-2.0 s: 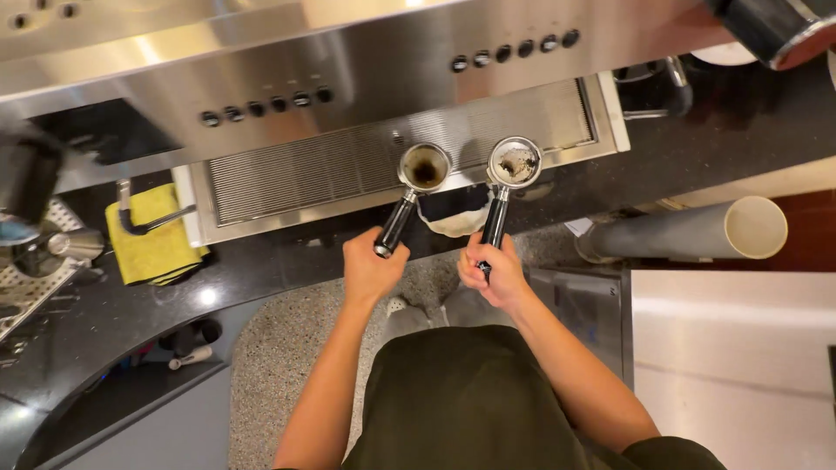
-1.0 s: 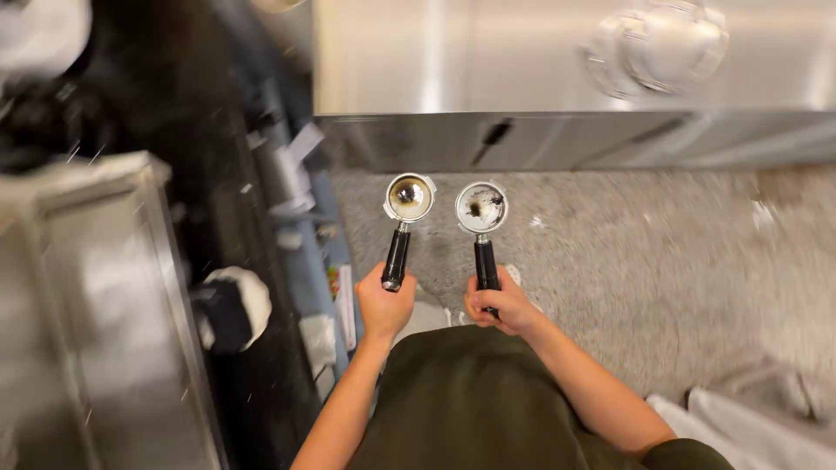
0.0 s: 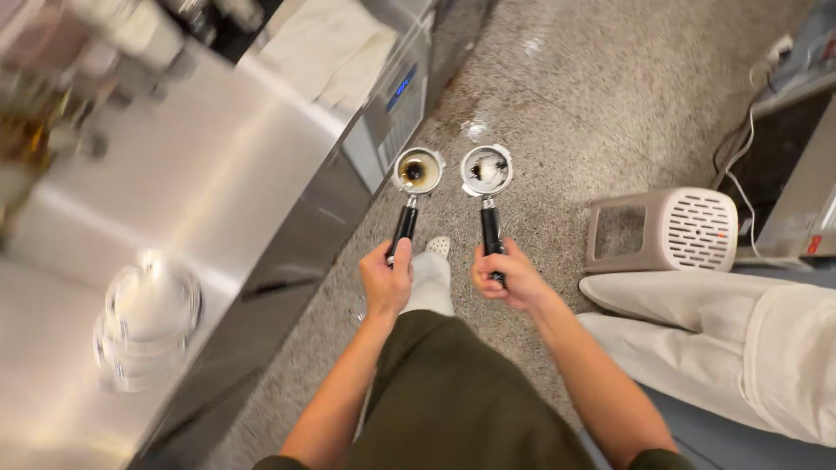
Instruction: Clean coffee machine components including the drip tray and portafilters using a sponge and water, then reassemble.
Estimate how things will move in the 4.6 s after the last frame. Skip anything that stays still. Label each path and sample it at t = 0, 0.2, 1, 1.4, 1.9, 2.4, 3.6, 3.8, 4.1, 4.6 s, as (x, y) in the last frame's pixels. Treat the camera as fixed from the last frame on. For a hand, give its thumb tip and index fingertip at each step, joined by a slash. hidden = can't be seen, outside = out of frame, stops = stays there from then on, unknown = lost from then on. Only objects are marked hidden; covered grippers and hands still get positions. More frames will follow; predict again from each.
steel portafilter with black handle: (413, 196) (433, 202) outside outside outside outside outside outside outside outside
steel portafilter with black handle: (489, 198) (509, 216) outside outside outside outside outside outside outside outside
round metal filter basket: (418, 170) (440, 174) outside outside outside outside outside outside outside outside
round metal filter basket: (486, 168) (509, 188) outside outside outside outside outside outside outside outside
left hand: (408, 246)/(408, 262) (420, 244)/(425, 265) (558, 15)/(562, 39) outside outside outside outside outside outside outside
right hand: (482, 266)/(489, 275) (497, 278)/(505, 288) (654, 21)/(659, 36) outside outside outside outside outside outside outside

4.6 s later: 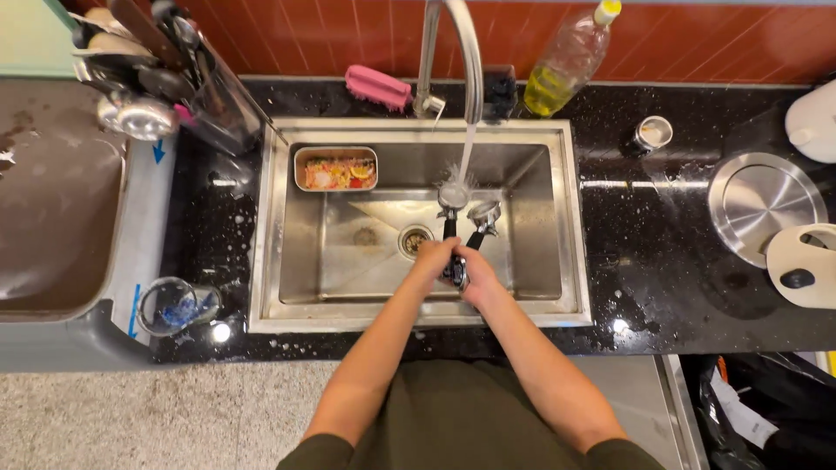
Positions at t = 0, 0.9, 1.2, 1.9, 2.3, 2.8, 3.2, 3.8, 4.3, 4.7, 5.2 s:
steel portafilter with black handle: (451, 215) (438, 215) (389, 227) (381, 235) (377, 240) (379, 236) (372, 239) (387, 231) (453, 204) (460, 185) (491, 190)
steel portafilter with black handle: (481, 228) (493, 236) (451, 211) (464, 220) (462, 224) (449, 221) (451, 220) (470, 219) (504, 237) (511, 243) (514, 245)
round metal filter basket: (453, 195) (451, 204) (399, 214) (390, 220) (386, 224) (386, 222) (381, 222) (395, 214) (465, 188) (470, 172) (502, 185)
round metal filter basket: (485, 211) (494, 217) (447, 195) (457, 204) (450, 215) (435, 214) (437, 212) (465, 201) (501, 218) (507, 225) (511, 225)
left hand: (457, 236)/(455, 254) (431, 239)/(425, 242) (388, 256)/(376, 257) (379, 265)/(369, 268) (377, 266)/(368, 266) (375, 264)/(366, 264) (370, 265)/(361, 269) (385, 257)/(373, 265) (444, 238)/(432, 239) (455, 207)/(443, 213) (487, 198)/(470, 206)
right hand: (455, 246)/(444, 250) (477, 250)/(482, 260) (446, 227)/(452, 235) (463, 258)/(469, 261) (469, 260)/(483, 259) (459, 260)/(474, 257) (460, 259)/(474, 261) (472, 260)/(476, 265) (500, 269)/(502, 278) (510, 277)/(513, 285) (515, 274)/(516, 284)

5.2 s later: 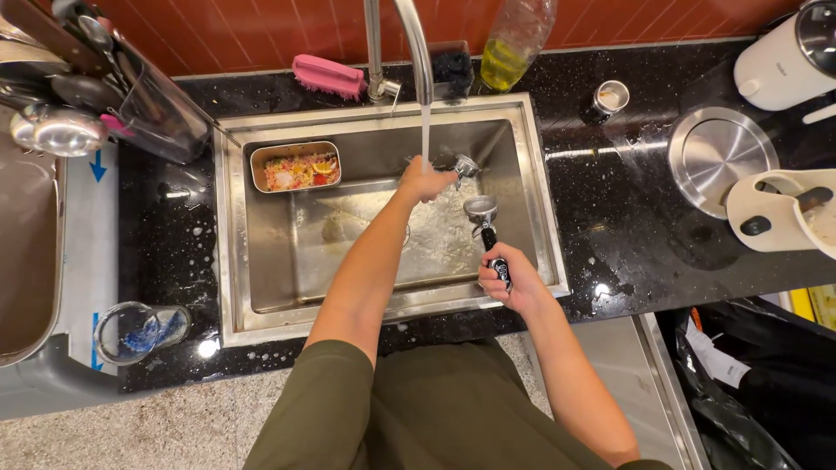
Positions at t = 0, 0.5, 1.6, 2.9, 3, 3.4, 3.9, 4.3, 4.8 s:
steel portafilter with black handle: (457, 171) (383, 196) (281, 263) (296, 256) (290, 256) (297, 252) stops
steel portafilter with black handle: (485, 225) (448, 203) (342, 232) (351, 229) (355, 227) (355, 225) (354, 226) (348, 233) (350, 234)
round metal filter basket: (468, 164) (398, 178) (287, 233) (315, 231) (309, 231) (316, 225) stops
round metal filter basket: (479, 205) (445, 192) (328, 222) (332, 222) (336, 221) (337, 217) (337, 216) (333, 222) (333, 225)
left hand: (454, 180)/(437, 190) (370, 220)/(363, 236) (300, 280)/(303, 297) (314, 297)/(286, 289) (310, 295)/(284, 289) (311, 291)/(290, 282) (311, 291)/(297, 284) (312, 291)/(292, 282) (312, 289)/(287, 279)
right hand: (488, 254)/(490, 263) (450, 203)/(450, 213) (353, 239)/(358, 245) (371, 266)/(391, 265) (374, 265)/(394, 264) (369, 262)/(390, 267) (368, 264)/(390, 271) (363, 269)/(384, 280) (363, 270)/(385, 283)

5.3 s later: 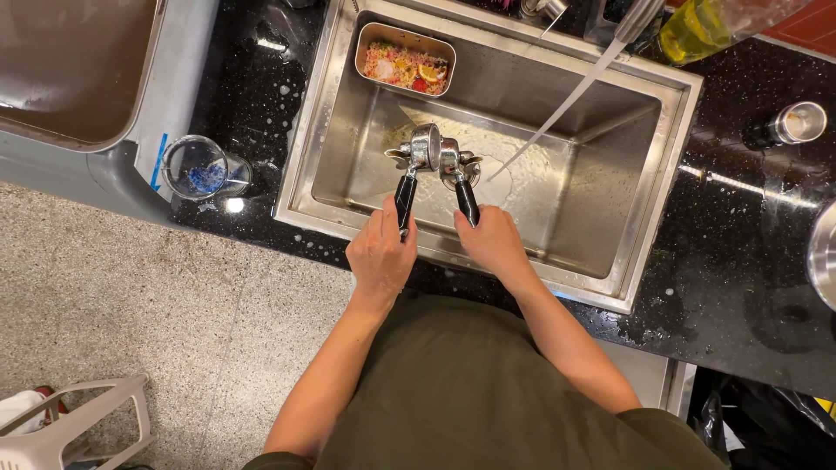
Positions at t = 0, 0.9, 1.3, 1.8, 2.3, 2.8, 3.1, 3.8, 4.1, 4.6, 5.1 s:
steel portafilter with black handle: (414, 166) (384, 164) (443, 173) (471, 175) (471, 175) (475, 175) (469, 175) (481, 180) (463, 170) (462, 173) (493, 185)
steel portafilter with black handle: (458, 174) (497, 179) (519, 190) (512, 187) (507, 188) (507, 189) (509, 188) (513, 193) (532, 182) (541, 187) (546, 179)
round metal filter basket: (432, 146) (470, 172) stops
round metal filter basket: (445, 158) (483, 165) (507, 175) (503, 172) (498, 172) (501, 173) (499, 171) (506, 177) (523, 166) (534, 169) (539, 158)
left hand: (408, 215)/(390, 193) (380, 213)/(362, 182) (428, 213)/(417, 189) (457, 219)/(447, 188) (454, 222)/(446, 189) (457, 223)/(450, 189) (453, 224)/(446, 189) (459, 232)/(457, 192) (447, 218)/(440, 187) (432, 204)/(443, 220) (470, 229)/(470, 214)
right hand: (456, 214)/(471, 236) (497, 219)/(505, 242) (514, 228)/(521, 249) (505, 225)/(518, 248) (501, 224)/(513, 246) (501, 225)/(512, 248) (503, 223)/(514, 247) (506, 225)/(518, 251) (522, 221)/(531, 244) (533, 231)/(543, 251) (537, 224)/(547, 242)

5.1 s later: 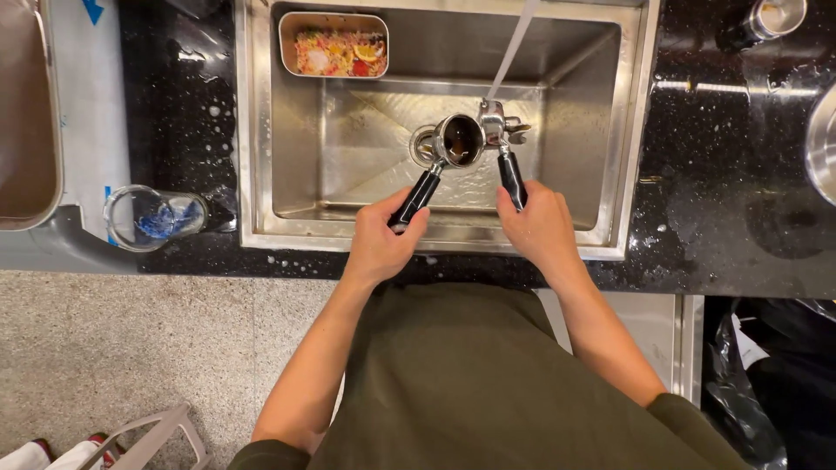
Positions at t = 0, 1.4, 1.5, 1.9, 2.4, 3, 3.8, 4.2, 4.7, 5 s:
steel portafilter with black handle: (441, 162) (374, 184) (375, 185) (354, 158) (378, 164) (367, 165) (373, 162) (393, 155) (381, 156) (384, 155)
steel portafilter with black handle: (500, 141) (498, 175) (485, 175) (464, 148) (488, 109) (474, 105) (481, 121) (500, 120) (490, 120) (489, 119)
round metal filter basket: (485, 121) (432, 125) stops
left hand: (426, 214)/(424, 197) (368, 215)/(363, 218) (369, 217)/(363, 219) (354, 201)/(342, 196) (374, 199)/(365, 203) (365, 201)/(355, 205) (371, 197)/(359, 206) (387, 192)/(372, 199) stops
right hand: (500, 191)/(515, 207) (509, 215)/(516, 234) (501, 215)/(503, 230) (477, 206)/(475, 210) (489, 164)/(495, 167) (487, 149)/(501, 154) (490, 164)/(503, 173) (503, 170)/(508, 176) (503, 170)/(507, 171) (501, 168)/(509, 166)

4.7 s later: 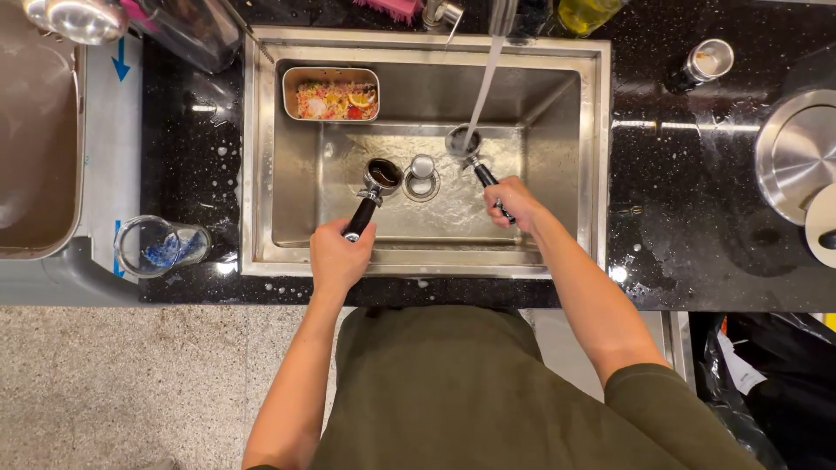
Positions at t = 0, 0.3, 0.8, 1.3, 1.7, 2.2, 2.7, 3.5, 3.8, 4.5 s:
steel portafilter with black handle: (374, 192) (377, 191) (384, 184) (468, 145) (454, 143) (473, 125) (498, 119) (367, 168) (396, 184) (611, 161)
steel portafilter with black handle: (473, 158) (471, 157) (473, 152) (530, 179) (533, 182) (539, 180) (535, 185) (467, 159) (484, 177) (645, 192)
left hand: (373, 223)/(360, 232) (376, 222)/(363, 231) (379, 216)/(366, 223) (456, 183)/(443, 182) (444, 181)/(433, 181) (462, 158)/(450, 162) (476, 148)/(468, 139) (359, 187)/(366, 201) (383, 200)/(398, 212) (593, 197)/(579, 186)
right hand: (487, 203)/(491, 203) (486, 201)/(493, 199) (486, 198)/(493, 198) (531, 219)/(537, 223) (534, 223)/(537, 226) (539, 220)/(542, 225) (534, 224)/(535, 228) (492, 187)/(486, 191) (513, 206)/(503, 210) (616, 231)/(614, 236)

